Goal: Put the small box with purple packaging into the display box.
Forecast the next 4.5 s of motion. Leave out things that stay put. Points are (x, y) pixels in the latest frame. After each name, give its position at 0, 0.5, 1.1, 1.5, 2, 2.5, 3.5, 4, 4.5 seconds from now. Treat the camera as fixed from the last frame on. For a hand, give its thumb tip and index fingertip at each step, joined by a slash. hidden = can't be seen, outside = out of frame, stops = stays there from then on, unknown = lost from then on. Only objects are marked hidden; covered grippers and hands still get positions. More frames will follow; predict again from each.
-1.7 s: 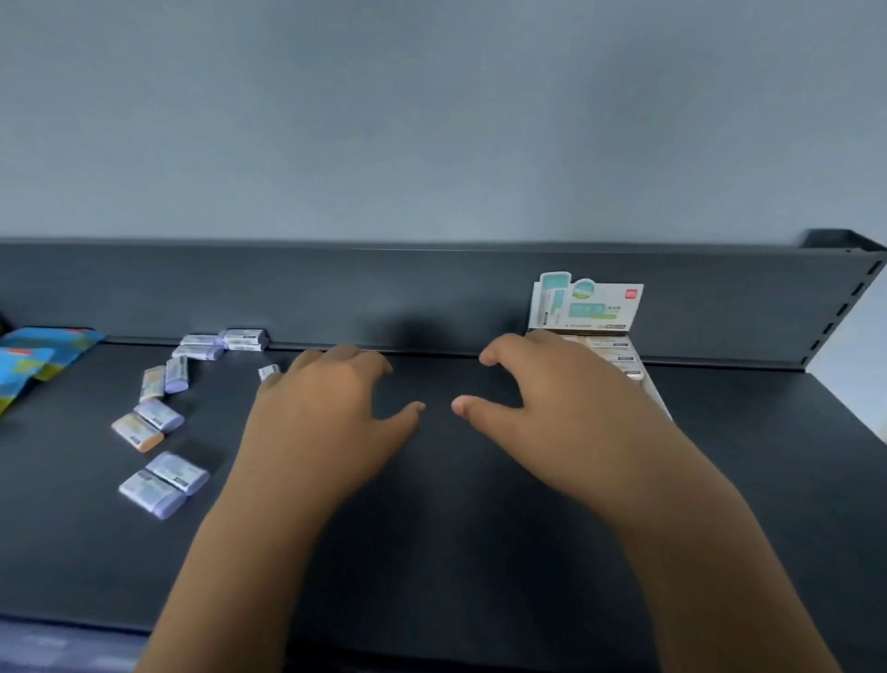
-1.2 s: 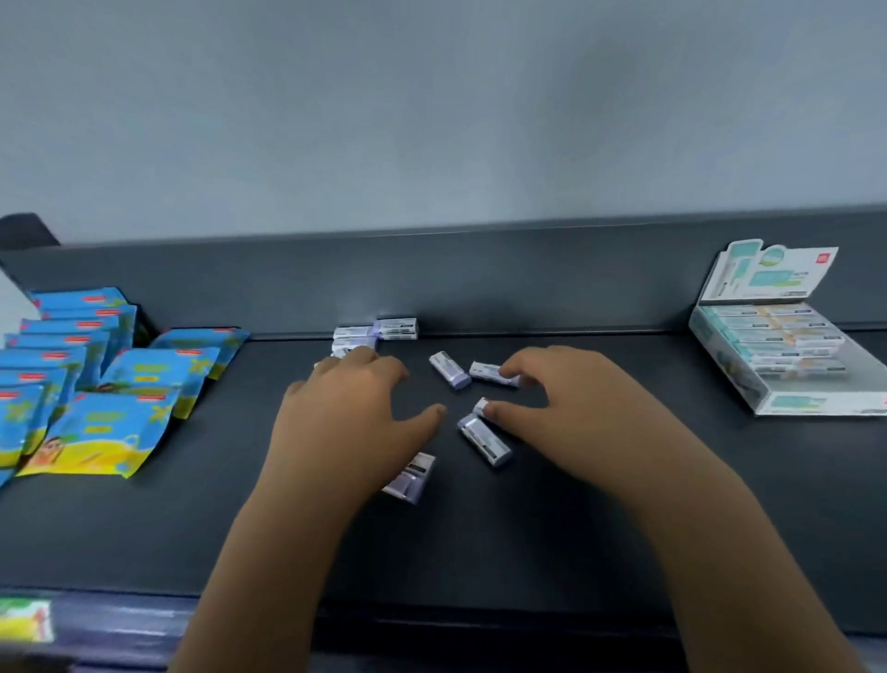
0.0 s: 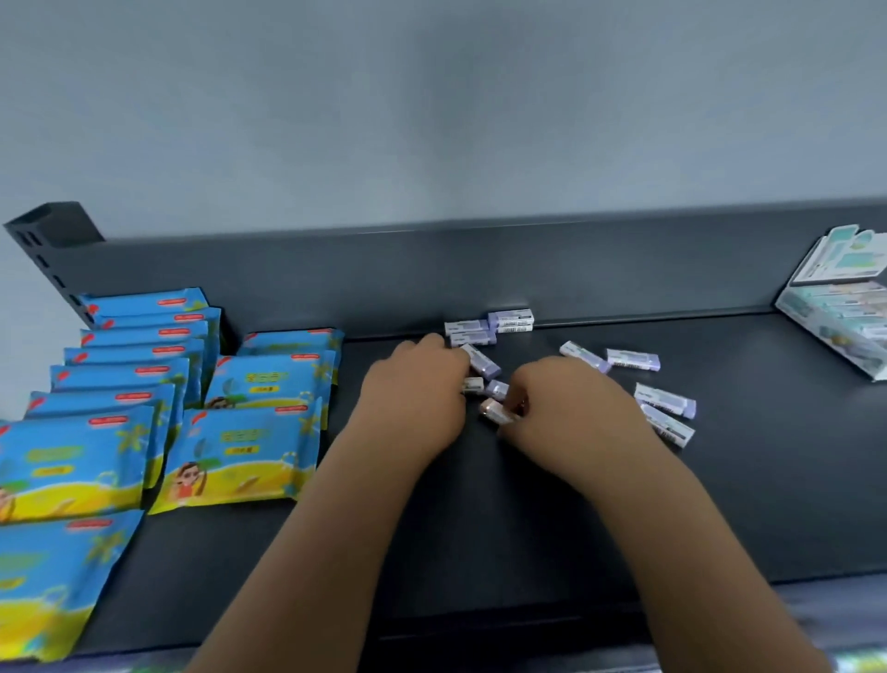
small orange-and-white eraser box: (471, 384) (509, 358) (750, 348) (812, 339) (886, 308) outside outside outside outside
small orange-and-white eraser box: (498, 412) (570, 384) (821, 367) (883, 360) outside outside hidden hidden hidden
left hand: (453, 388)/(459, 376) (500, 365)/(496, 362) (753, 345)/(750, 350) (817, 338)/(814, 339) outside outside outside outside outside
right hand: (498, 410)/(517, 413) (584, 390)/(582, 387) (831, 373)/(821, 368) outside/(883, 361) outside outside outside outside outside

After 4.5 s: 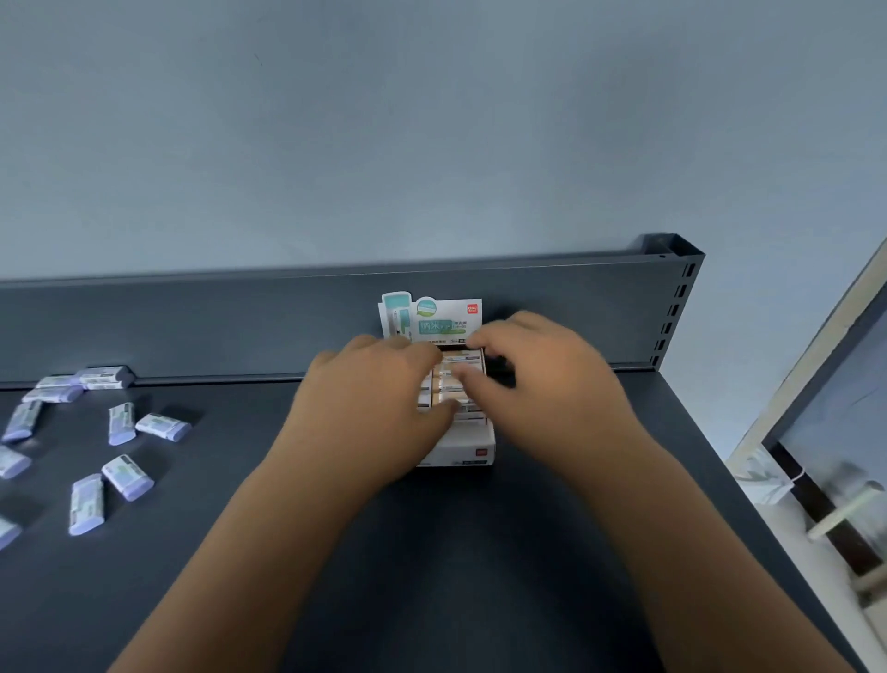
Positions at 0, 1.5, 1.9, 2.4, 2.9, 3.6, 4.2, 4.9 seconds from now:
small purple-and-white eraser box: (22, 420) (22, 420) (22, 420) (28, 419) (26, 433) outside (145, 418) (208, 404)
small purple-and-white eraser box: (104, 375) (104, 375) (104, 375) (96, 376) (123, 380) (87, 416) (213, 432) (331, 413)
left hand: (451, 390)/(438, 368) (53, 455)/(83, 442) outside outside/(7, 398) outside outside (102, 430)/(98, 417) (182, 404)/(165, 411)
right hand: (460, 365)/(468, 349) (88, 439)/(143, 399) (43, 446)/(98, 424) (24, 385)/(43, 383) (70, 385)/(92, 388) (31, 429)/(42, 418) (179, 446)/(182, 437) (321, 430)/(305, 416)

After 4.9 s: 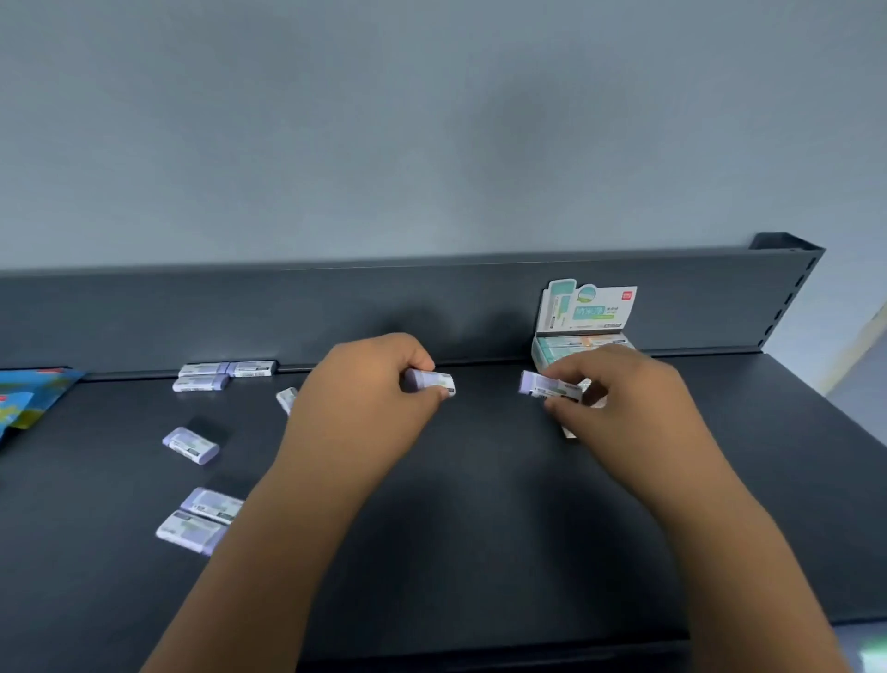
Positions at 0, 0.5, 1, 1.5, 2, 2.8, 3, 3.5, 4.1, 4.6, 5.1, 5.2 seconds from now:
small purple-and-white eraser box: (430, 382) (541, 356) (549, 371) (557, 369) (573, 377) (592, 402) (589, 403) (587, 404) (586, 405) (586, 404) hidden hidden
small purple-and-white eraser box: (550, 387) (626, 379) (595, 396) (582, 410) (590, 407) hidden hidden hidden hidden hidden hidden hidden
left hand: (442, 378)/(428, 384) (559, 349)/(556, 351) (571, 365)/(562, 357) (577, 364)/(571, 357) (589, 374)/(582, 363) (612, 400)/(588, 387) (597, 396)/(590, 379) (580, 387)/(575, 375) (584, 397)/(576, 387) (583, 390)/(569, 385) (573, 404)/(531, 378) (571, 424)/(517, 395)
right hand: (553, 402)/(543, 389) (627, 382)/(611, 363) (616, 394)/(593, 378) (607, 396)/(613, 392) (605, 385)/(603, 371) (617, 401)/(611, 392) (618, 401)/(608, 389) (624, 405)/(614, 400) (625, 404)/(616, 402) (622, 392)/(616, 389) (612, 362)/(620, 375) (583, 373)/(586, 381)

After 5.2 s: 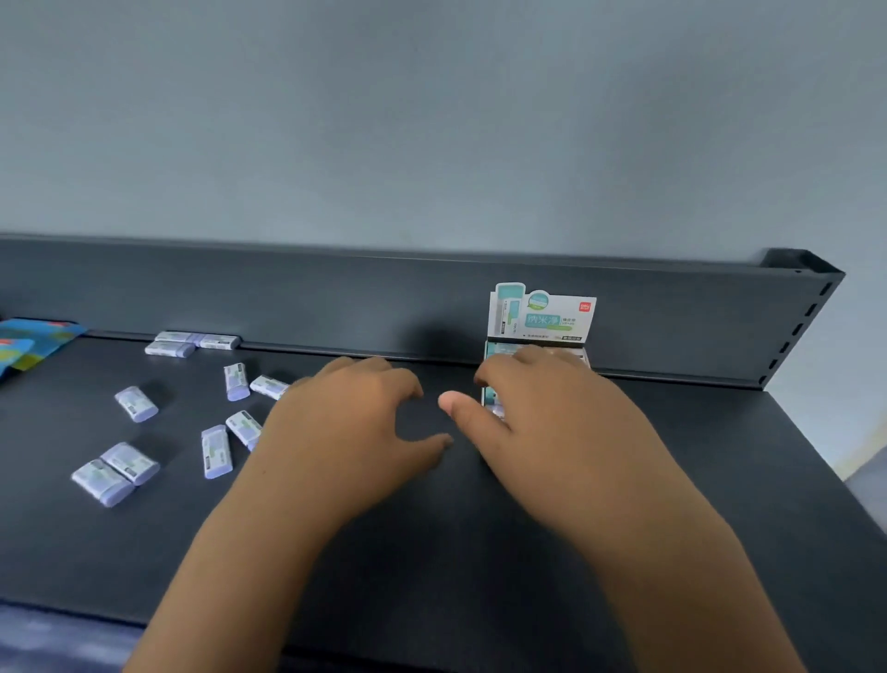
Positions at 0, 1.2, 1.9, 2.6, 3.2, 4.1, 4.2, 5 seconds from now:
small purple-and-white eraser box: (169, 348) (169, 348) (159, 368) (245, 361) (349, 389) (512, 371) (503, 363) (499, 369)
small purple-and-white eraser box: (236, 382) (236, 382) (213, 393) (306, 383) (405, 412) (599, 393) (583, 395) (507, 423)
left hand: (453, 435)/(420, 398) (91, 388)/(105, 373) (141, 367)/(141, 374) (230, 354)/(231, 344) (345, 396)/(343, 378) (507, 389)/(502, 363) (500, 383)/(495, 356) (499, 385)/(493, 362)
right hand: (448, 382)/(478, 393) (141, 384)/(170, 393) (186, 407)/(201, 376) (285, 401)/(292, 379) (399, 435)/(397, 408) (606, 407)/(594, 385) (594, 411)/(582, 386) (501, 414)/(517, 399)

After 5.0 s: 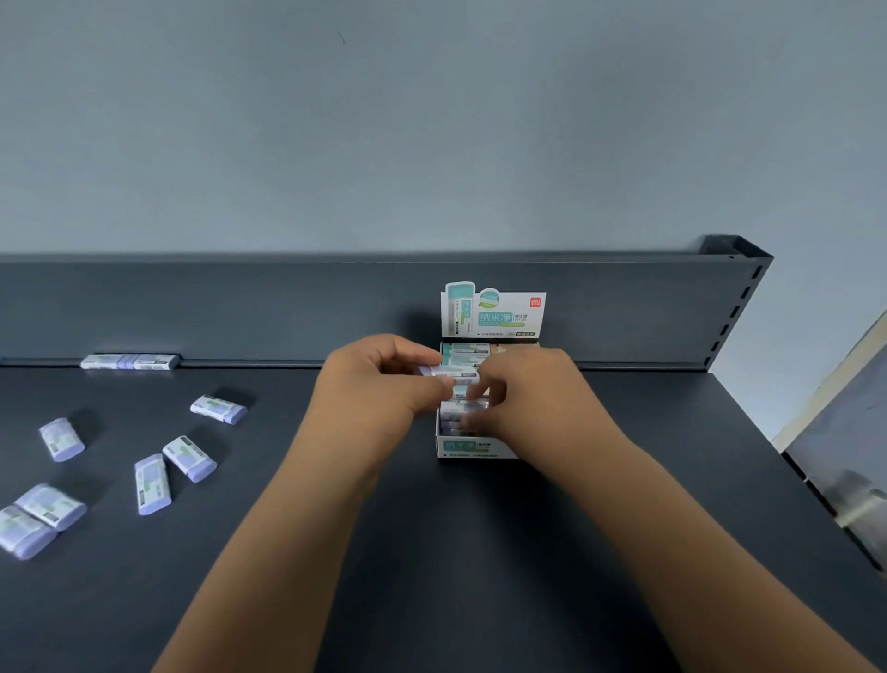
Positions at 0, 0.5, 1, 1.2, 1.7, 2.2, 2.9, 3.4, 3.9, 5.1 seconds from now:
small purple-and-white eraser box: (448, 373) (505, 375) (535, 405) (529, 408) (520, 425) (522, 428) (529, 426) (529, 426) hidden hidden
left hand: (450, 389)/(441, 365) (500, 382)/(494, 363) (533, 414)/(532, 399) (532, 416)/(523, 401) (500, 422)/(504, 408) (481, 419)/(498, 404) (474, 403)/(488, 399) (490, 391)/(452, 379) (425, 435)/(351, 432) (46, 441)/(53, 418)
right hand: (456, 417)/(471, 400) (512, 397)/(508, 372) (550, 412)/(541, 399) (540, 415)/(531, 406) (549, 419)/(540, 412) (533, 423)/(543, 421) (534, 359)/(545, 374) (520, 383)/(519, 369) (418, 424)/(444, 417) (102, 425)/(142, 403)

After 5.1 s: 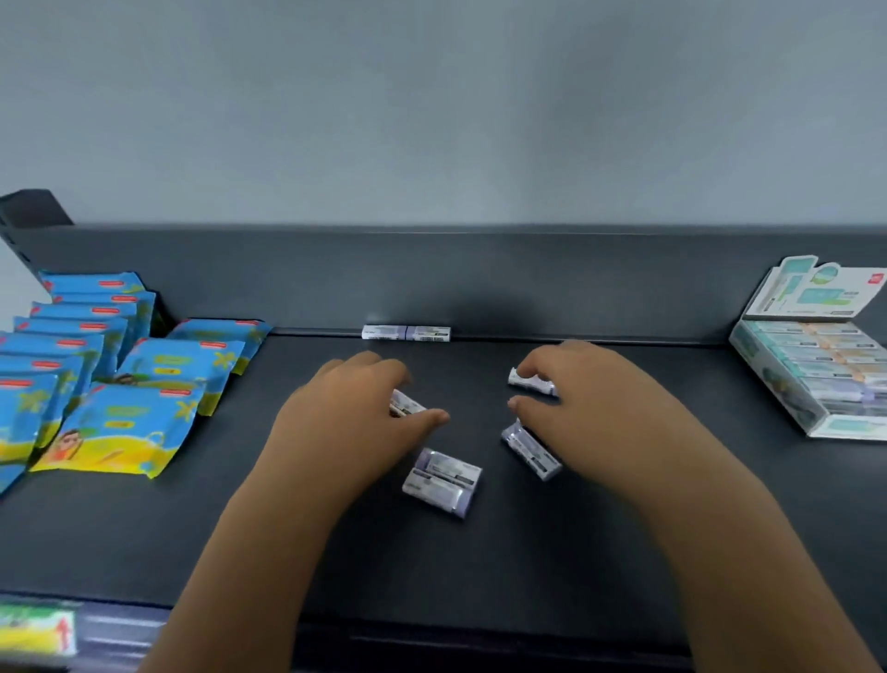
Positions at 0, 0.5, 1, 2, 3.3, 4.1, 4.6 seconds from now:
small purple-and-white eraser box: (407, 405) (413, 407) (477, 391) (837, 397) (871, 370) outside outside
small purple-and-white eraser box: (532, 382) (525, 384) (546, 368) (885, 402) (878, 395) hidden hidden
left hand: (443, 407)/(413, 386) (405, 402)/(400, 403) (467, 385)/(468, 386) (852, 393)/(845, 392) outside/(880, 354) outside outside
right hand: (508, 393)/(515, 374) (523, 391)/(505, 370) (543, 364)/(536, 359) outside outside outside outside

